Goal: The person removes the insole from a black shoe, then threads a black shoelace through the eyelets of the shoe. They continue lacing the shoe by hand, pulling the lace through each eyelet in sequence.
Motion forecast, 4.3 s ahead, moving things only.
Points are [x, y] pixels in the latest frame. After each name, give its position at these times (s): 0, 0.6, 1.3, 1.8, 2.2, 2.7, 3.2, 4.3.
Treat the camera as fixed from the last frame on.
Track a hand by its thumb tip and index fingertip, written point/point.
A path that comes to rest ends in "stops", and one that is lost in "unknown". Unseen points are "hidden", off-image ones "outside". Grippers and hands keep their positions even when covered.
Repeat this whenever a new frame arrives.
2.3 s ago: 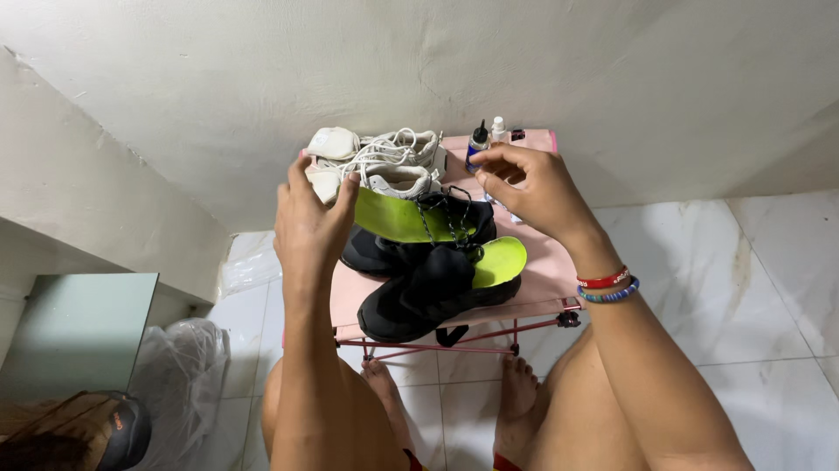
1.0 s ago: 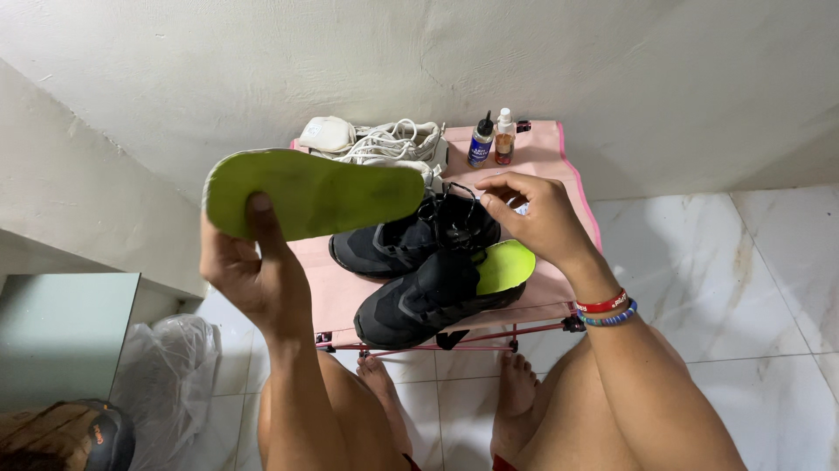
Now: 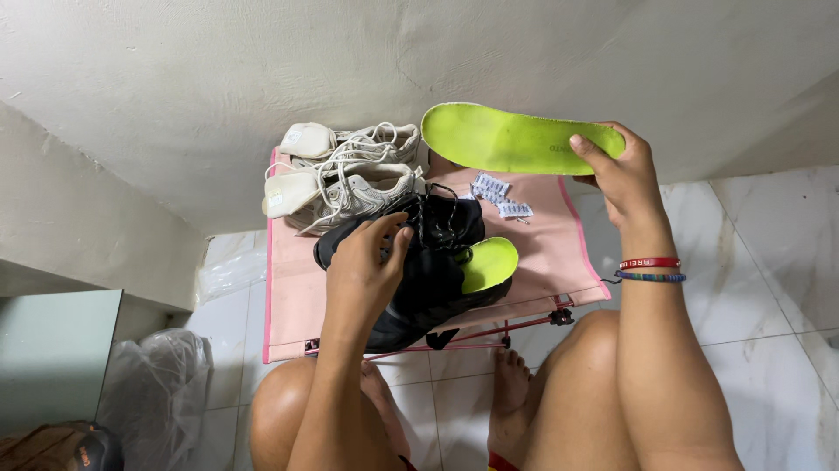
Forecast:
lime green insole: [522, 141] [531, 151] [512, 212] [497, 222] stops
black shoe: [417, 229] [421, 231] [409, 231] [404, 234] [392, 236] [396, 236] [402, 235] [404, 232]
black speckled shoelace: [443, 213] [443, 213] [443, 213] [443, 213] [419, 212] [436, 204] [436, 189] [463, 233]
left hand: [409, 225]/[406, 214] [410, 226]/[411, 235] [359, 234]/[353, 226] [358, 243]/[358, 229] [359, 242]/[357, 229] [358, 243]/[358, 230] [361, 246]/[362, 232] [362, 248]/[362, 233]
right hand: [571, 136]/[582, 129] [582, 139]/[588, 134] [550, 213]/[557, 210] [463, 206]/[458, 195] [414, 221]/[425, 231] [423, 220]/[424, 164] [450, 159]/[450, 152] [465, 232]/[458, 232]

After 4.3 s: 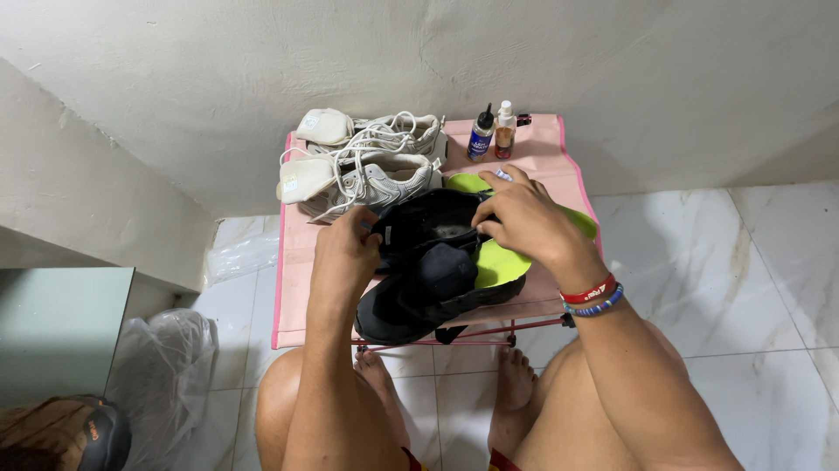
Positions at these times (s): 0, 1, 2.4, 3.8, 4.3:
black speckled shoelace: [480, 229] [529, 221] [536, 232] stops
black speckled shoelace: hidden hidden [422, 213] [514, 223] [600, 210]
right hand: [482, 228]/[474, 228] [513, 187]/[504, 169] [497, 187]/[453, 167] [503, 212]/[507, 212] [618, 193]/[608, 192]

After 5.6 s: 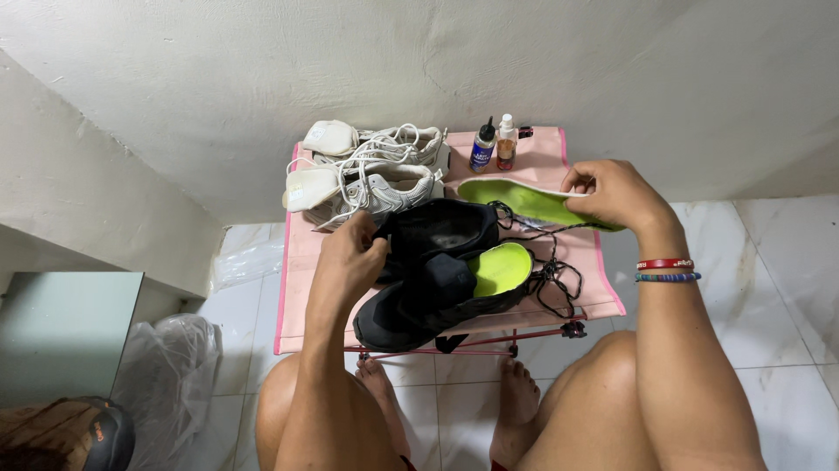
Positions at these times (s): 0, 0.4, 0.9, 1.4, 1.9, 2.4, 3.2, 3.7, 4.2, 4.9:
lime green insole: [537, 204] [538, 164] [509, 170] [490, 212] [462, 222] [442, 222] stops
black shoe: [426, 232] [421, 233] [416, 233] [400, 244] [401, 247] [402, 249] [402, 244] [406, 240] [410, 240] [414, 236]
left hand: [381, 245]/[379, 244] [367, 234]/[367, 235] [346, 224]/[348, 221] [353, 221]/[355, 230] [365, 224]/[363, 220] stops
right hand: [562, 205]/[567, 194] [584, 176]/[578, 160] [551, 169]/[543, 144] [545, 189]/[521, 177] [492, 197]/[470, 197] [465, 193]/[447, 196] [468, 213]/[466, 196] [483, 219]/[478, 218] [471, 226]/[472, 228] [466, 213]/[465, 209]

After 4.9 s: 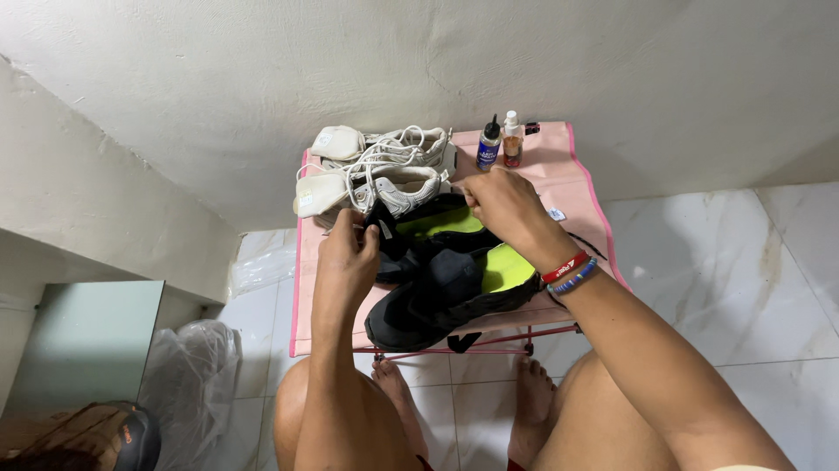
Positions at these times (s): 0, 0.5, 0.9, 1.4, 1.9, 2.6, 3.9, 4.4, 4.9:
black shoe: [422, 237] [423, 238] [420, 240] [423, 236] [417, 239] [432, 229] [432, 229] [432, 229] [443, 224]
left hand: [371, 231]/[368, 226] [373, 231]/[370, 227] [352, 225]/[352, 224] [360, 228]/[356, 226] [376, 231]/[349, 197] [417, 224]/[412, 203] [412, 241]/[411, 184] [457, 248]/[460, 236] [429, 241]/[433, 224]
right hand: [473, 212]/[472, 208] [485, 211]/[482, 209] [491, 201]/[488, 198] [472, 210]/[478, 193] [509, 211]/[511, 201] [491, 233]/[507, 230] [493, 213]/[504, 195] [513, 261]/[519, 254] [491, 254]/[503, 246]

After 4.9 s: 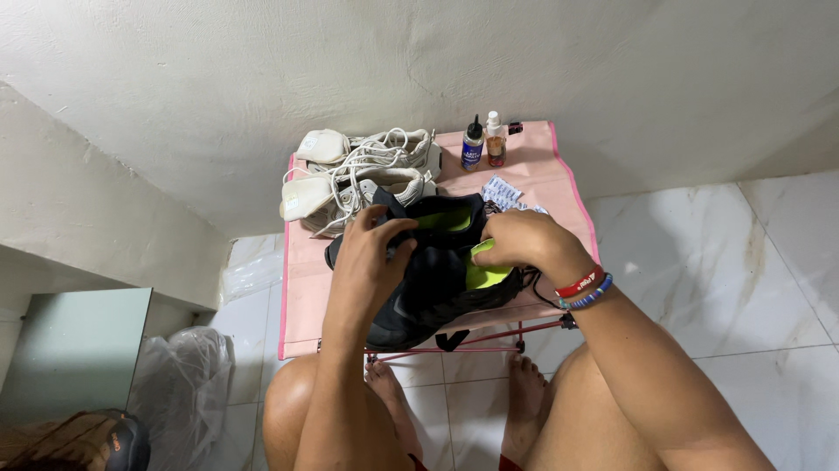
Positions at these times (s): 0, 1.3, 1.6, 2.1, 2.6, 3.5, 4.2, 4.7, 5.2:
lime green insole: [443, 220] [427, 220] [383, 213] [384, 244] [413, 251] [394, 239] hidden hidden hidden
black shoe: [419, 224] [410, 235] [395, 248] [408, 291] [427, 306] [431, 309] [427, 308] [454, 304] [454, 304]
black shoe: [435, 296] [457, 299] [506, 261] [537, 217] [521, 245] [523, 248] [499, 193] [320, 277] [344, 279]
lime green insole: [486, 268] hidden [556, 215] [560, 229] [563, 241] [580, 247] [557, 190] [356, 248] [357, 242]
left hand: [411, 242]/[414, 225] [400, 247]/[389, 239] [388, 248]/[374, 245] [399, 262]/[383, 272] [420, 266]/[411, 269] [430, 270]/[419, 271] [466, 276]/[466, 286] [444, 355]/[417, 344] [319, 257]/[318, 272]
right hand: [473, 253]/[486, 245] [493, 289]/[458, 246] [525, 237]/[501, 197] [564, 175]/[540, 132] [529, 193]/[512, 170] [538, 238]/[528, 212] [587, 149]/[539, 138] [366, 217]/[322, 223] [344, 227]/[315, 218]

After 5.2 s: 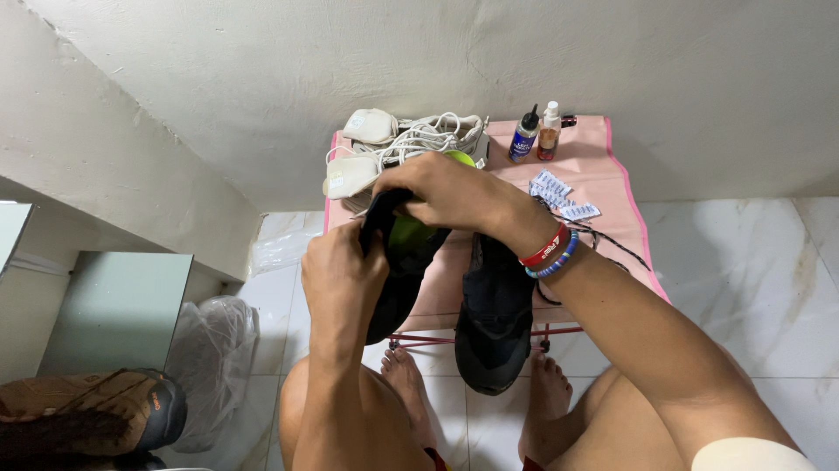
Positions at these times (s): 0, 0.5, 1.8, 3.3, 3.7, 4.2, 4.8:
black shoe: [393, 262] [345, 270] [398, 303] [425, 308] [429, 305] [419, 297] [399, 264]
lime green insole: [413, 225] [375, 216] [407, 248] [436, 250] [435, 248] [420, 240] [408, 226]
left hand: [372, 237]/[369, 252] [314, 255]/[317, 271] [372, 305]/[372, 322] [399, 306]/[402, 326] [413, 304]/[403, 297] [422, 284]/[395, 253] [475, 268]/[441, 248]
right hand: [401, 209]/[374, 197] [522, 226]/[533, 209] [522, 192]/[520, 203] [509, 210]/[506, 187] [487, 170]/[490, 152] [432, 163]/[428, 144] [415, 152]/[423, 147]

